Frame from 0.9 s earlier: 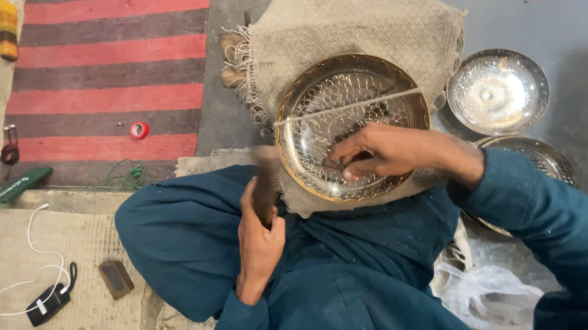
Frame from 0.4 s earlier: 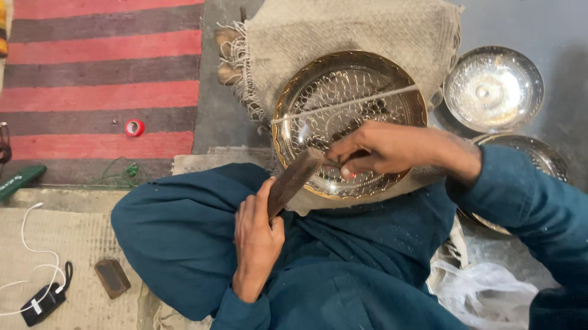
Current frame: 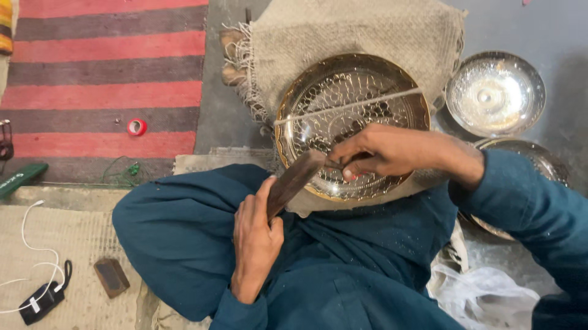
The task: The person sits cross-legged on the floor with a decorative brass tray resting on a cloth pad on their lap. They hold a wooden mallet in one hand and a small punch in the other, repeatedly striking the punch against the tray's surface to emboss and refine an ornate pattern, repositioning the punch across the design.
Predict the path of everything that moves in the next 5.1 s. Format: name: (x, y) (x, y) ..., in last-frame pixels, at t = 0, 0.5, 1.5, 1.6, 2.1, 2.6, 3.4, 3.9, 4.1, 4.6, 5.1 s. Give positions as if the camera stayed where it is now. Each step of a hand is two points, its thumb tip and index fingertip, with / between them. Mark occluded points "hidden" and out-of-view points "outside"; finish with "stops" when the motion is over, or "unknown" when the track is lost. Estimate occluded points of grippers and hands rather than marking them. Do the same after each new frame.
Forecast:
wooden mallet stick: (290, 185) (275, 193) (287, 201) (263, 204) (252, 248) (280, 268) (280, 268) (283, 269) (282, 263) (237, 229) (242, 190)
small metal punch: (334, 165) (329, 167) (327, 179) (331, 167) (398, 129) (474, 85) (430, 112) (400, 130) (345, 127) (294, 143) (296, 139)
left hand: (276, 215)/(266, 177) (290, 226)/(271, 190) (276, 237)/(266, 198) (270, 231)/(250, 197) (246, 284)/(237, 242) (287, 220)/(283, 213) (274, 117)/(270, 114) (276, 296)/(264, 269) (273, 287)/(265, 275) (258, 255)/(248, 228) (257, 216)/(242, 187)
right hand: (345, 180)/(326, 166) (342, 180)/(322, 165) (340, 188)/(321, 182) (338, 168)/(316, 162) (372, 184)/(371, 152) (450, 85)/(456, 100) (435, 111)/(432, 106) (411, 149)/(402, 129) (349, 151)/(340, 139) (302, 160)/(291, 148) (305, 154)/(298, 143)

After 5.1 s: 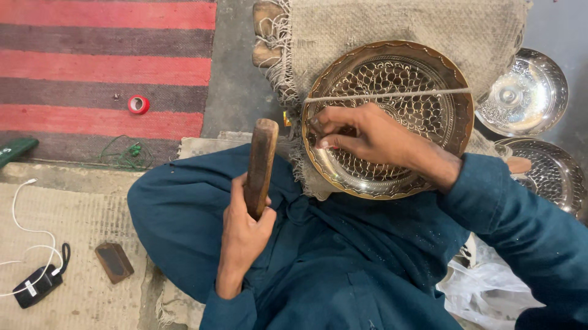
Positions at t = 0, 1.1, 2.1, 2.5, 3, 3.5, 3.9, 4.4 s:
wooden mallet stick: (259, 179) (255, 159) (252, 151) (254, 148) (244, 141) (228, 157) (248, 167) (244, 190)
small metal punch: (316, 127) (314, 131) (312, 131) (311, 131) (310, 127) (306, 131) (304, 128) (359, 144)
left hand: (269, 205)/(255, 174) (239, 183)/(242, 138) (238, 174)/(235, 130) (240, 170)/(237, 125) (246, 172)/(232, 126) (238, 174)/(211, 133) (236, 188)/(235, 146) (258, 212)/(246, 187)
right hand: (324, 143)/(317, 131) (322, 144)/(312, 133) (324, 146)/(315, 138) (322, 147)/(311, 135) (321, 146)/(311, 131) (318, 147)/(305, 133) (316, 139)/(303, 129) (357, 162)/(355, 145)

